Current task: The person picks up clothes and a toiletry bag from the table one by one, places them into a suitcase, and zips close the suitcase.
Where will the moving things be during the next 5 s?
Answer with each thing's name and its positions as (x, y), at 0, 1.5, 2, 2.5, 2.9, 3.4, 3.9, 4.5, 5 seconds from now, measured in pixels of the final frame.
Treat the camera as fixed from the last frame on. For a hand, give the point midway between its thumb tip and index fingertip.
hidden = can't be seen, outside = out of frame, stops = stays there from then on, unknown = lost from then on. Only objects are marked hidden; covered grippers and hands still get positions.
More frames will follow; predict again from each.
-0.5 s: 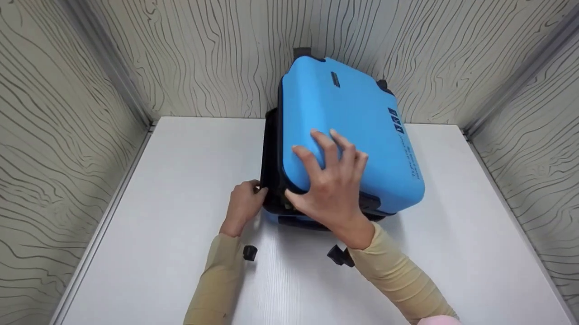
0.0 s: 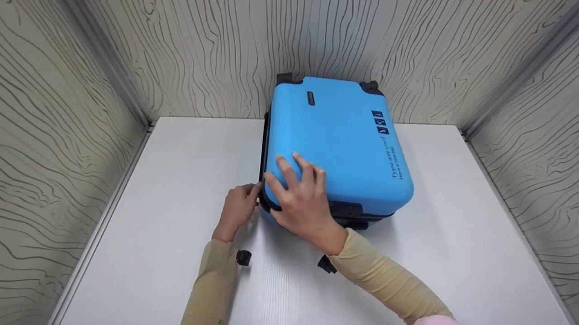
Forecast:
left hand: (269, 194) (285, 168) (315, 189) (317, 195) stops
right hand: (276, 195) (335, 164) (404, 156) (405, 182) (398, 197) (403, 210) (400, 222) (390, 235) (369, 238)

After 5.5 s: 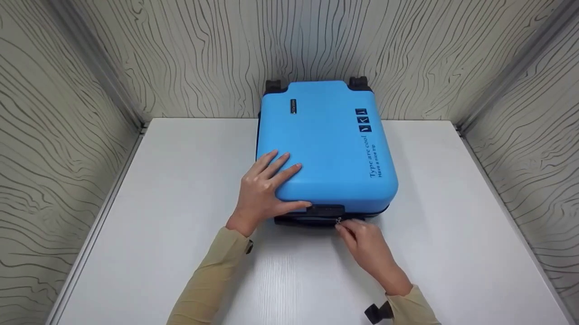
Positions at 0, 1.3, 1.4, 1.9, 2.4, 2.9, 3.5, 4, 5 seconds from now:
blue hard-shell suitcase: (326, 149) (329, 149) (329, 150) (329, 150) (337, 166) (337, 177) (318, 169) (311, 156) (317, 144)
left hand: (311, 192) (318, 194) (317, 194) (314, 189) (311, 171) (304, 164) (285, 168) (302, 177) (320, 175)
right hand: (343, 235) (283, 233) (282, 233) (286, 238) (307, 270) (318, 286) (341, 269) (379, 226) (394, 191)

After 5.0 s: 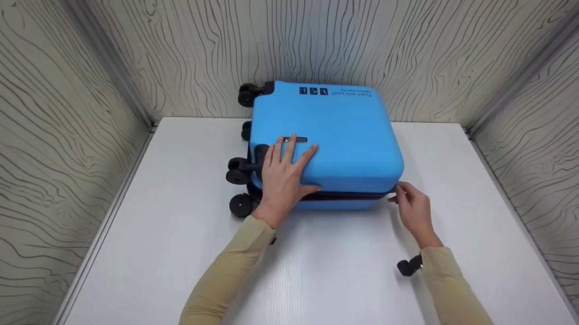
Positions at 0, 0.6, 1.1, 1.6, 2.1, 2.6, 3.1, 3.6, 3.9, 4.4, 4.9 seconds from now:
blue hard-shell suitcase: (324, 144) (324, 144) (324, 144) (324, 144) (323, 144) (324, 144) (323, 144) (325, 144) (328, 146) (328, 160) (327, 167)
left hand: (326, 175) (325, 174) (323, 174) (324, 174) (324, 175) (325, 175) (325, 175) (309, 171) (276, 166) (265, 156) (279, 155)
right hand: (400, 193) (401, 202) (392, 210) (376, 216) (345, 216) (315, 217) (289, 217) (285, 215) (292, 222) (323, 246) (332, 258)

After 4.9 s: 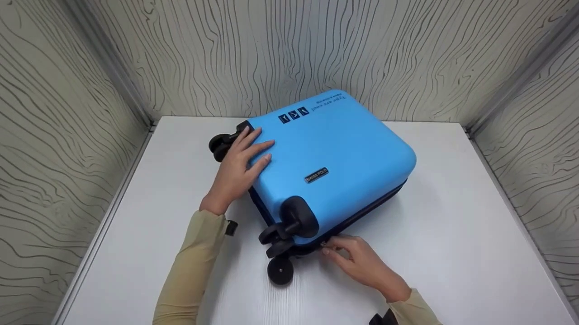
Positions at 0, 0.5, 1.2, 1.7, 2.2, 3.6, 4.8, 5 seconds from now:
blue hard-shell suitcase: (326, 168) (322, 167) (304, 156) (309, 148) (314, 143) stops
left hand: (278, 156) (275, 159) (295, 182) (322, 178) (336, 169) stops
right hand: (330, 258) (331, 251) (366, 211) (379, 185) (383, 176) (371, 215) unknown

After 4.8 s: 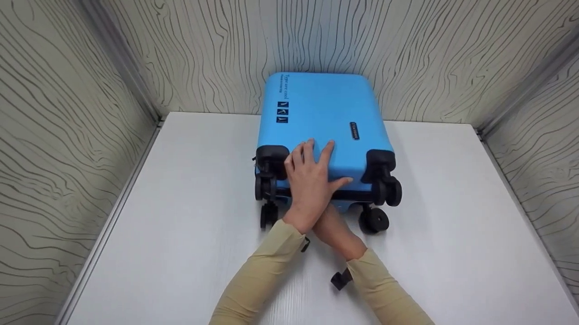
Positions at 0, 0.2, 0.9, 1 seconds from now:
blue hard-shell suitcase: (324, 141) (324, 141) (341, 146) (342, 150)
left hand: (349, 168) (346, 166) (294, 151) (300, 152)

